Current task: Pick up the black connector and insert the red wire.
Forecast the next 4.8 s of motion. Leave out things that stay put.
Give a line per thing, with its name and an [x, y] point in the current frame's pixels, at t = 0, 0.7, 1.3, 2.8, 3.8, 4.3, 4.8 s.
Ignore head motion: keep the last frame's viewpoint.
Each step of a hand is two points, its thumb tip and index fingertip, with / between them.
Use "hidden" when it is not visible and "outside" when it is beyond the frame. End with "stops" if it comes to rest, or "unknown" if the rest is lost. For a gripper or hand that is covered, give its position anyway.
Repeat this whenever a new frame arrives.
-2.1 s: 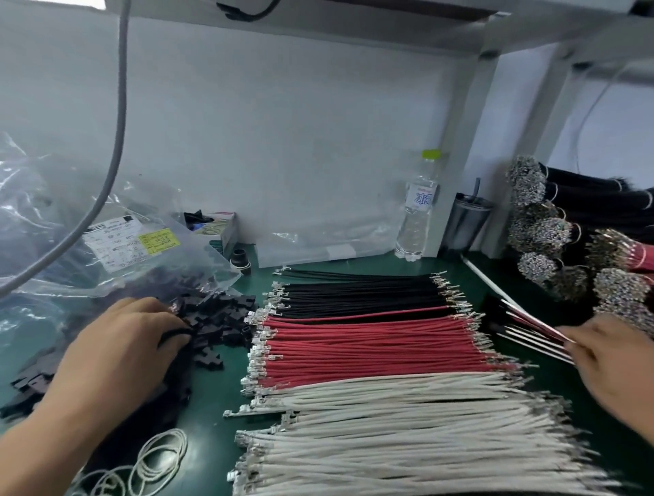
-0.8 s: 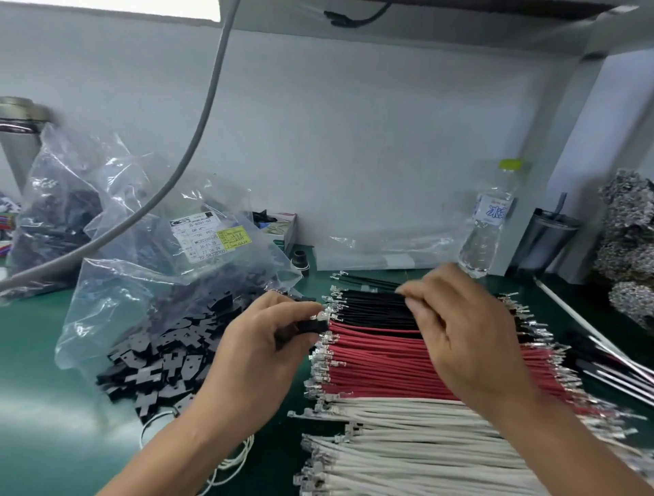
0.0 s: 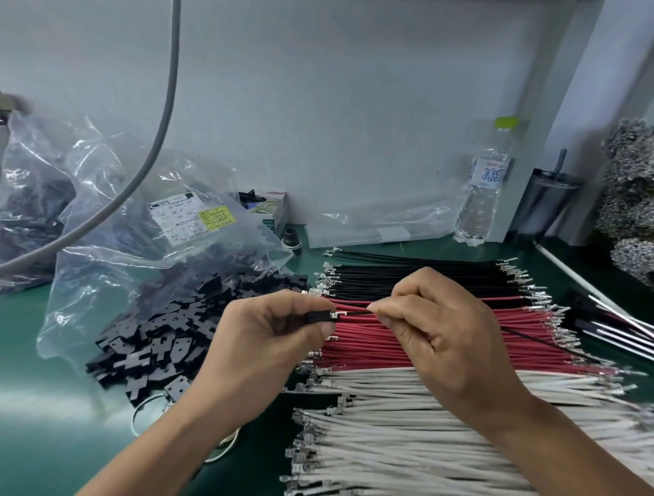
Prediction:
black plastic connector: [318, 317] [325, 327] [327, 307] [314, 304] [310, 326] [317, 331] [324, 325]
black wire with metal terminals: [480, 325] [482, 340] [501, 321] [424, 308] [371, 307] [349, 316] [354, 329]
red wire with metal terminals: hidden hidden hidden [445, 316] [498, 295] [479, 328] [464, 341]
left hand: [330, 329]/[335, 302] [334, 337]/[340, 316] [331, 319]/[337, 296] [310, 302]/[323, 297] [317, 322]/[327, 325] [323, 325]/[336, 326] [340, 338]/[344, 314]
right hand: [383, 304]/[376, 302] [369, 319]/[363, 320] [385, 287]/[382, 279] [392, 302]/[384, 313] [384, 318]/[390, 327] [359, 319]/[357, 319] [363, 316]/[366, 319]

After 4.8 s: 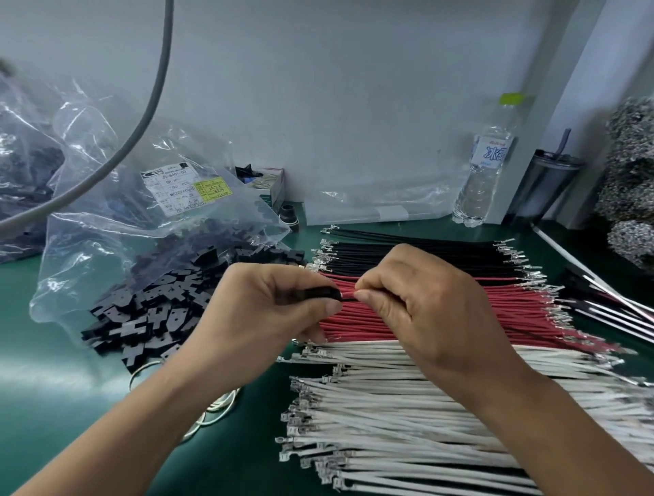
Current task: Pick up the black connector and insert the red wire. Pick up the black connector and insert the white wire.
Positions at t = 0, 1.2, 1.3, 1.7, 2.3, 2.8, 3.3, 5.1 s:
black plastic connector: [321, 295] [314, 287] [315, 287] [318, 290] [323, 295] [328, 298] [329, 307] hidden
black wire with metal terminals: [350, 300] [371, 298] [373, 297] [440, 315] [399, 309] [432, 314] [422, 326] hidden
red wire with metal terminals: [460, 312] [391, 287] [394, 286] [388, 294] [391, 299] hidden hidden hidden
white wire with metal terminals: hidden [452, 333] [455, 330] [466, 321] [486, 315] [489, 325] [480, 343] hidden
left hand: [336, 308]/[341, 285] [327, 303]/[328, 280] [327, 304]/[328, 279] [332, 308]/[334, 283] [338, 313]/[340, 290] [343, 318]/[345, 292] [344, 329]/[347, 307] unknown
right hand: [360, 287]/[363, 290] [380, 321]/[377, 327] [390, 312]/[380, 318] [402, 302]/[390, 308] [410, 287]/[400, 291] [398, 300]/[393, 308] [380, 314]/[374, 322] unknown

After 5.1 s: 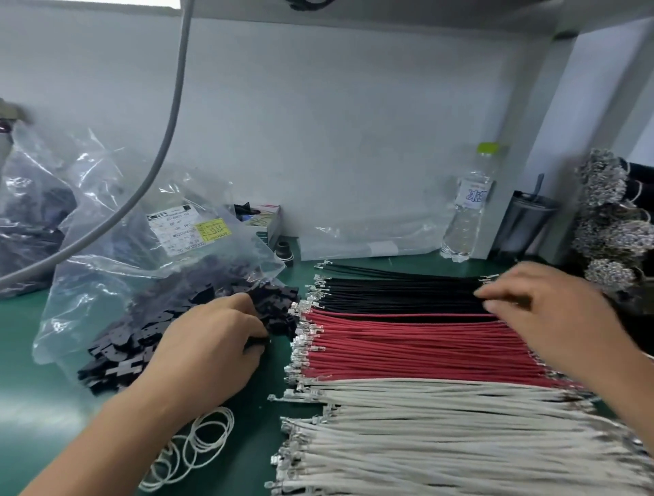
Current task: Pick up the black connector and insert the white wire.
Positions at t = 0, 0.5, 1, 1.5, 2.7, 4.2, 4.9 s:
black plastic connector: hidden [279, 321] [290, 319] [308, 333] [325, 343] [307, 316] [311, 323]
black wire with metal terminals: hidden hidden [421, 290] [459, 323] [441, 350] [449, 317] [462, 309]
red wire with metal terminals: hidden hidden hidden hidden hidden [458, 341] [465, 324]

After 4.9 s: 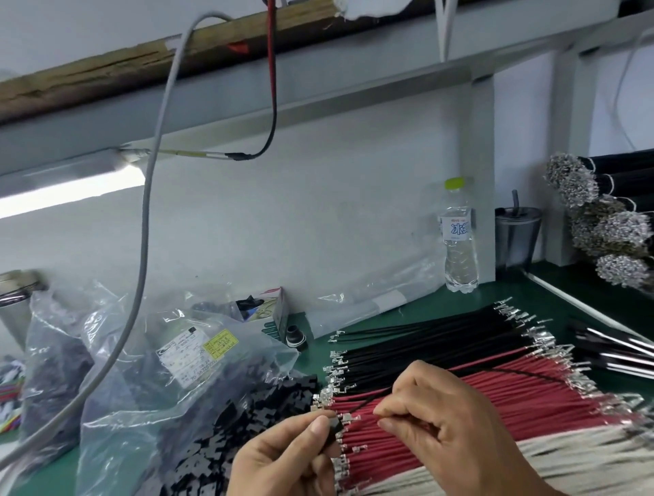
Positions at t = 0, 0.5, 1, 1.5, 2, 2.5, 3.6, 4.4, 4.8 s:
black plastic connector: [332, 428] [331, 441] [333, 450] [340, 438] [341, 449] [328, 434] [336, 449] [346, 456] [302, 360]
black wire with metal terminals: [475, 370] [448, 375] [375, 420] [393, 418] [413, 416] [434, 414] hidden hidden [443, 390]
red wire with metal terminals: [480, 394] [485, 393] [481, 416] [491, 431] [488, 445] [407, 424] hidden hidden [445, 397]
white wire with metal terminals: hidden hidden hidden hidden hidden [491, 469] [499, 453] [494, 459] [451, 395]
left hand: [340, 451]/[344, 435] [338, 452]/[348, 438] [339, 462]/[347, 450] [363, 466]/[356, 427] [363, 467]/[358, 448] [349, 450]/[344, 431] [361, 477]/[357, 446] [373, 470]/[362, 450] [292, 408]/[295, 390]
right hand: [373, 425]/[377, 418] [378, 430]/[382, 432] [374, 444]/[374, 444] [375, 439]/[381, 443] [370, 445]/[378, 451] [384, 489]/[377, 482] [382, 433]/[385, 439] [378, 434]/[391, 444] [417, 378]/[410, 363]

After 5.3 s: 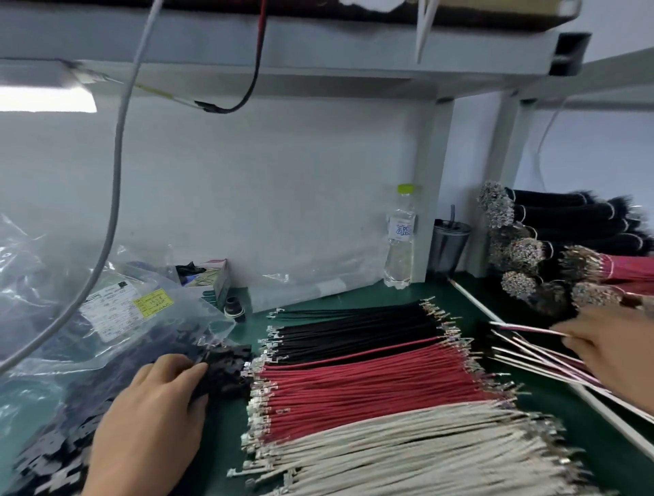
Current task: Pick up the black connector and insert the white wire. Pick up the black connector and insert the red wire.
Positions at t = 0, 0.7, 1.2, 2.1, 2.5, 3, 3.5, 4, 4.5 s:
red wire with metal terminals: [557, 333] [546, 354] [546, 354] hidden hidden hidden hidden hidden hidden
white wire with metal terminals: [560, 332] [546, 357] [546, 357] hidden hidden hidden hidden hidden hidden
black plastic connector: hidden hidden [208, 381] [244, 381] [261, 387] [262, 393] [265, 398] [268, 399] [275, 401]
black wire with metal terminals: hidden hidden [361, 349] [379, 340] [397, 370] [394, 377] [398, 380] [398, 382] [399, 387]
left hand: [191, 431]/[199, 389] [187, 377]/[201, 355] [214, 398]/[226, 367] [256, 398]/[253, 372] [268, 412]/[266, 380] [273, 418]/[273, 384] [273, 422]/[276, 391] [274, 421]/[276, 388] [281, 422]/[283, 389]
right hand: [577, 347]/[560, 342] [309, 342]/[301, 336] [307, 352]/[307, 351] [325, 338]/[314, 333] [328, 366]/[316, 361] [322, 382]/[311, 378] [327, 391]/[315, 387] [322, 386]/[312, 387] [306, 398]/[304, 395]

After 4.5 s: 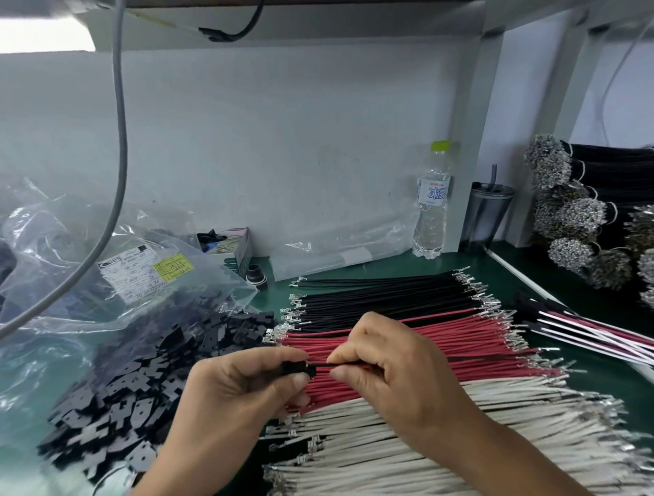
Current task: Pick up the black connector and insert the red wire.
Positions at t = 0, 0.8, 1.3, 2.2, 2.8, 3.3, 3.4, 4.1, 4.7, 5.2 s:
black plastic connector: [297, 368] [269, 342] [275, 341] [274, 338] [288, 348] [287, 366] [291, 368] [298, 371] [276, 360] [280, 358]
black wire with metal terminals: [434, 358] [411, 329] [425, 331] [420, 317] [427, 318] [432, 326] [435, 328] [414, 359] [389, 354] [399, 368]
red wire with metal terminals: hidden [408, 348] [426, 349] [426, 353] [433, 344] [433, 356] [436, 358] [429, 365] [394, 357] [404, 372]
white wire with metal terminals: hidden hidden hidden hidden hidden hidden hidden hidden [425, 409] [439, 373]
left hand: [304, 390]/[305, 357] [276, 355]/[266, 317] [270, 349]/[273, 331] [268, 350]/[270, 332] [286, 368]/[296, 348] [287, 363]/[302, 364] [291, 368]/[306, 366] [313, 385]/[314, 361] [290, 377]/[290, 347] [293, 379]/[294, 348]
right hand: [331, 366]/[328, 363] [331, 372]/[320, 369] [340, 349]/[328, 349] [341, 356]/[337, 357] [340, 341]/[335, 336] [351, 349]/[335, 345] [341, 351]/[333, 349] [332, 366]/[340, 370] [320, 403]/[320, 403] [348, 364]/[345, 370]

